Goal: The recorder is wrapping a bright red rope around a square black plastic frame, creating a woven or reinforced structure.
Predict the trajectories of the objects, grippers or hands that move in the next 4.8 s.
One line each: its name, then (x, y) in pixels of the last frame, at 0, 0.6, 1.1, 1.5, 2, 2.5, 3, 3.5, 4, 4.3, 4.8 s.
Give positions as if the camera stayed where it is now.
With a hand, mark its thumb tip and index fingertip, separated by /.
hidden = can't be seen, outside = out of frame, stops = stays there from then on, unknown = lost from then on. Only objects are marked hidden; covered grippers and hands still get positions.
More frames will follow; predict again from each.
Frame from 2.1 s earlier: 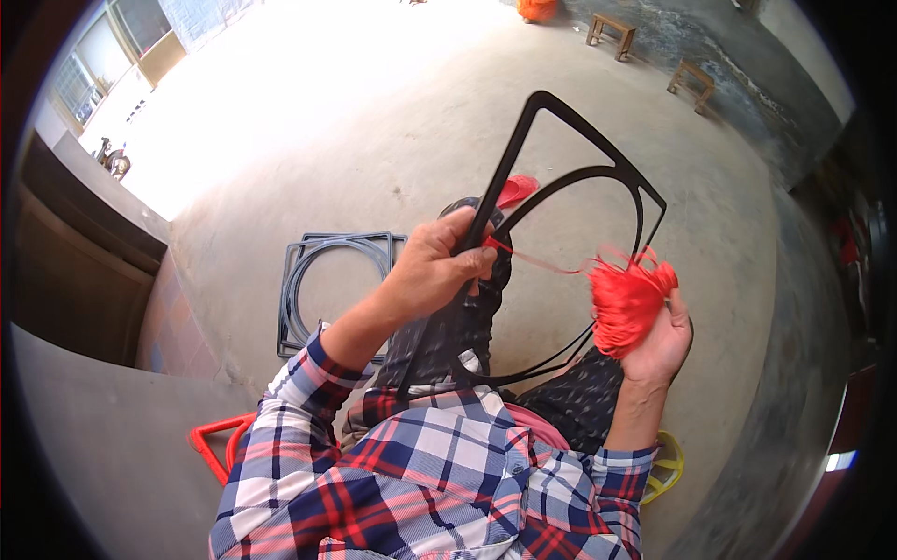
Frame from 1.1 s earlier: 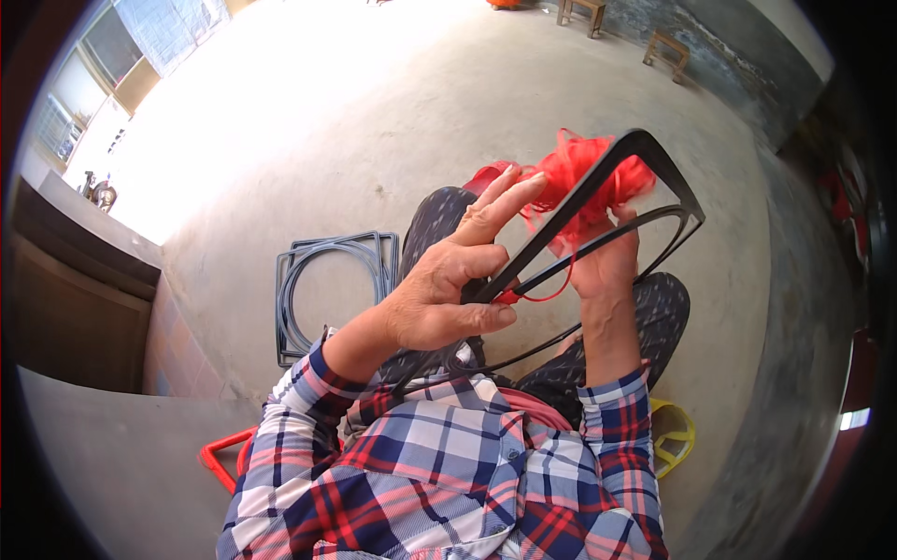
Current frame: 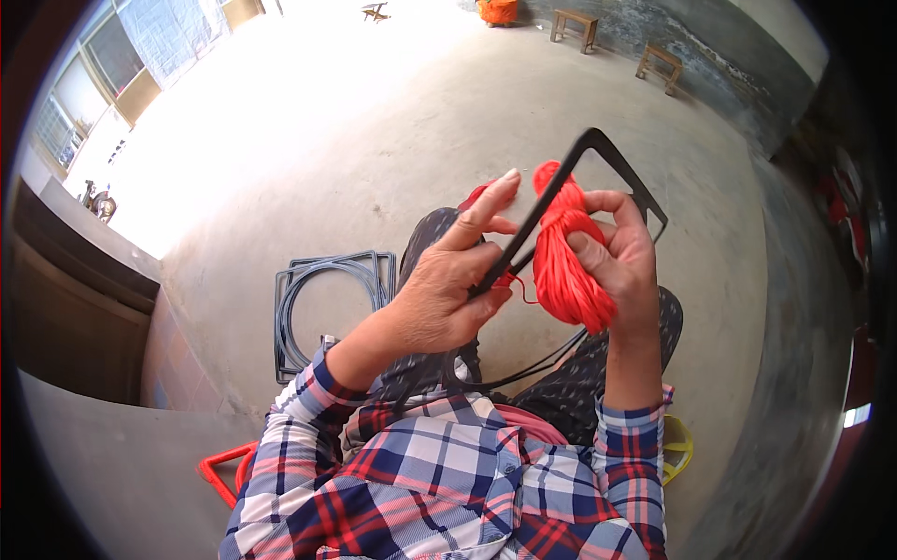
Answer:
square black plastic frame with inner ring: (540, 269) (556, 286) (528, 261) (497, 251) (539, 272) (556, 281) (528, 262) (504, 252) (530, 262) (533, 266) (546, 279)
bundle of bright red rope: (568, 252) (586, 274) (603, 282) (632, 369) (556, 262) (576, 268) (610, 324) (612, 355) (573, 262) (547, 259) (582, 203)
left hand: (503, 284)/(496, 280) (510, 328)/(544, 302) (503, 286)/(496, 269) (467, 254)/(467, 230) (502, 278)/(503, 264) (512, 327)/(519, 304) (503, 281)/(505, 259) (478, 249)/(472, 232) (497, 272)/(496, 257) (503, 294)/(522, 274) (511, 313)/(500, 298)
right hand: (573, 234)/(574, 191) (601, 236)/(559, 212) (648, 284)/(625, 258) (677, 306)/(639, 308) (593, 223)/(587, 191) (597, 241)/(562, 208) (666, 307)/(643, 275) (656, 311)/(616, 301) (594, 247)/(590, 204) (604, 234)/(577, 223) (616, 226)/(592, 202)

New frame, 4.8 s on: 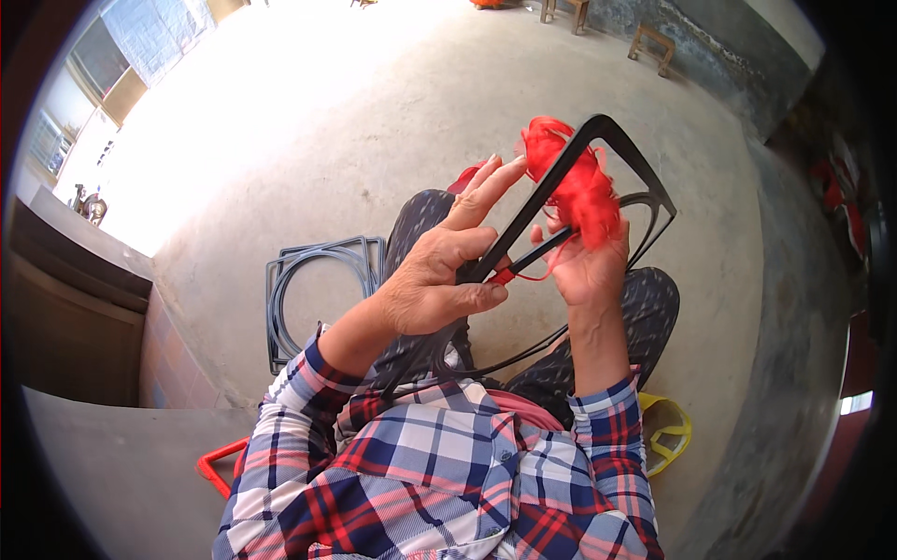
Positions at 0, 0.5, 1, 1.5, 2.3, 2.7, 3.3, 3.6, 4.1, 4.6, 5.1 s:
square black plastic frame with inner ring: (538, 259) (522, 239) (497, 235) (525, 244) (510, 235) (482, 226) (540, 259) (570, 271) (539, 250) (487, 234) (536, 256)
bundle of bright red rope: (575, 182) (552, 326) (605, 247) (532, 234) (679, 377) (703, 445) (572, 249) (588, 270) (628, 301) (698, 371) (561, 245)
left hand: (502, 296)/(490, 280) (497, 257)/(506, 225) (462, 232)/(461, 221) (490, 276)/(525, 223) (472, 251)/(481, 233) (454, 228)/(458, 195) (517, 278)/(543, 255) (512, 323)/(556, 287) (503, 270)/(502, 255) (460, 225)/(464, 198) (512, 271)/(531, 252)
right hand: (610, 205)/(585, 181) (622, 318)/(576, 266) (634, 269)/(632, 205) (582, 214)/(564, 194) (724, 366)/(718, 352) (754, 431)/(721, 422) (593, 216)/(593, 180) (594, 245)/(585, 209) (672, 282)/(654, 266) (728, 334)/(708, 339) (577, 212)/(579, 187)

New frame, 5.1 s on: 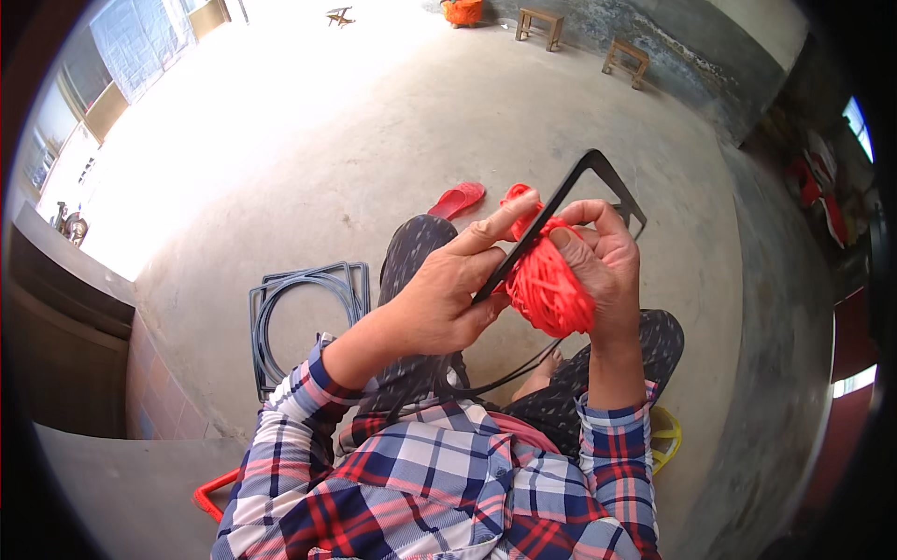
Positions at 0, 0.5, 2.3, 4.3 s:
square black plastic frame with inner ring: (521, 280) (544, 289) stops
bundle of bright red rope: (544, 269) (563, 276) (582, 289) (586, 224)
left hand: (500, 295)/(517, 277) (501, 337)/(535, 311) (505, 334)/(562, 288) (518, 324)/(520, 305)
right hand: (558, 237)/(559, 213) (598, 221)/(558, 202) (589, 244)/(559, 232) (608, 230)/(582, 209)

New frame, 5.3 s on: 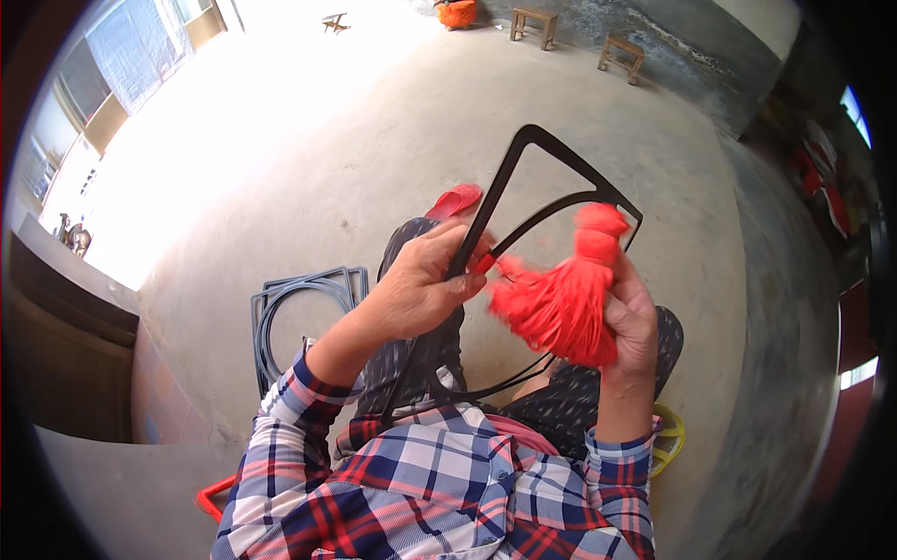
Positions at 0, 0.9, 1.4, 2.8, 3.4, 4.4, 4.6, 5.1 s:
square black plastic frame with inner ring: (507, 269) (538, 286) (503, 266) (544, 291) (475, 260) (496, 264) (518, 279) (547, 291)
bundle of bright red rope: (568, 294) (566, 245) (639, 308) (571, 229) (664, 473) (582, 328) (535, 282) (558, 300)
left hand: (481, 278)/(482, 267) (506, 324)/(507, 300) (471, 267)/(471, 241) (501, 342)/(517, 309) (445, 261)/(461, 227) (471, 273)/(462, 267) (494, 284)/(493, 268) (521, 324)/(558, 284)
right hand: (602, 289)/(599, 232) (604, 260)/(595, 240) (703, 310)/(673, 285) (607, 237)/(591, 218) (708, 473)/(685, 458) (604, 333)/(589, 269) (551, 262)/(560, 217) (590, 241)/(555, 230)

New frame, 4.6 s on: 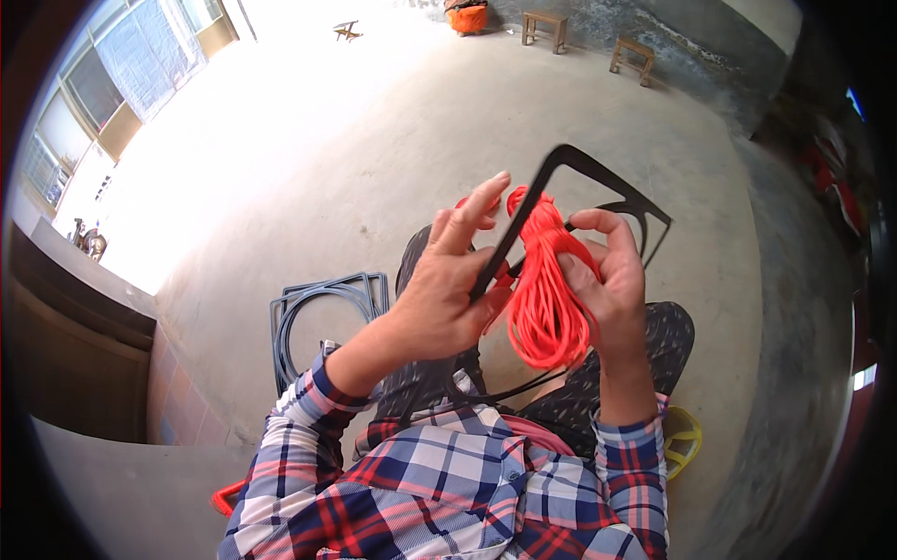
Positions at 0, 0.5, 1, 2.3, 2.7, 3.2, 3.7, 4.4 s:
square black plastic frame with inner ring: (530, 280) (557, 291) (516, 266) (554, 293) (540, 286) (506, 269) (540, 281) (561, 295)
bundle of bright red rope: (547, 283) (569, 300) (656, 358) (568, 293) (582, 236) (661, 411) (561, 281) (597, 271)
left hand: (506, 285)/(505, 269) (532, 324)/(568, 284) (485, 269)/(482, 264) (525, 335)/(565, 280) (520, 312)/(512, 298) (486, 272)/(485, 254) (513, 291)/(520, 274) (535, 337)/(577, 289)
right hand: (562, 262)/(570, 218) (601, 241)/(566, 230) (711, 323)/(685, 304) (596, 238)/(557, 229) (626, 252)/(611, 242) (710, 347)/(679, 370) (590, 270)/(596, 220) (620, 251)/(596, 222)

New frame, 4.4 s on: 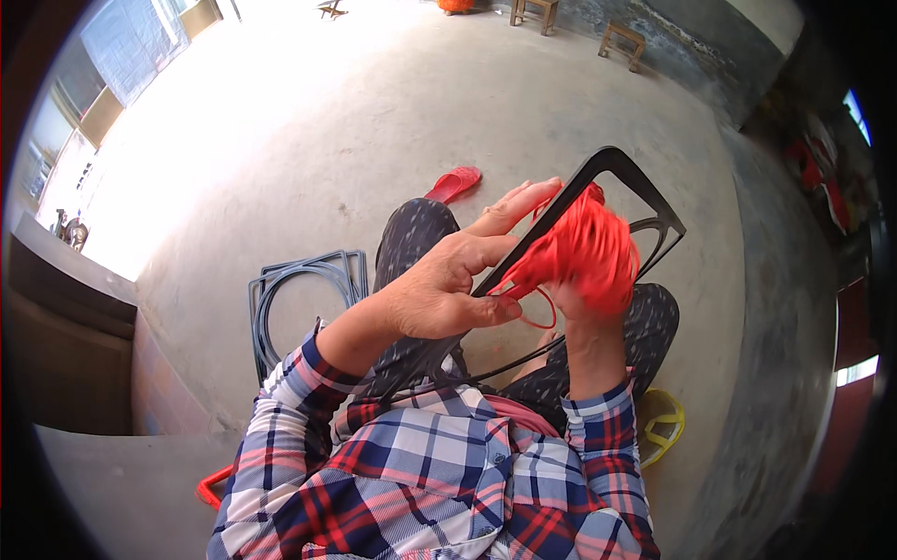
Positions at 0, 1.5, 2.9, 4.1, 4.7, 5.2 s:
square black plastic frame with inner ring: (544, 273) (522, 262) (484, 241) (545, 284) (519, 255) (489, 247)
bundle of bright red rope: (582, 249) (559, 247) (601, 413) (590, 276) (560, 338) (614, 253)
left hand: (517, 317)/(562, 266) (497, 273)/(509, 251) (461, 235)/(465, 199) (516, 325)/(577, 279) (499, 274)/(506, 238) (462, 253)/(467, 228)
right hand: (606, 230)/(581, 199) (567, 229)/(572, 197) (670, 435)/(628, 377) (613, 225)/(574, 201) (609, 363)/(567, 306) (653, 260)/(636, 213)

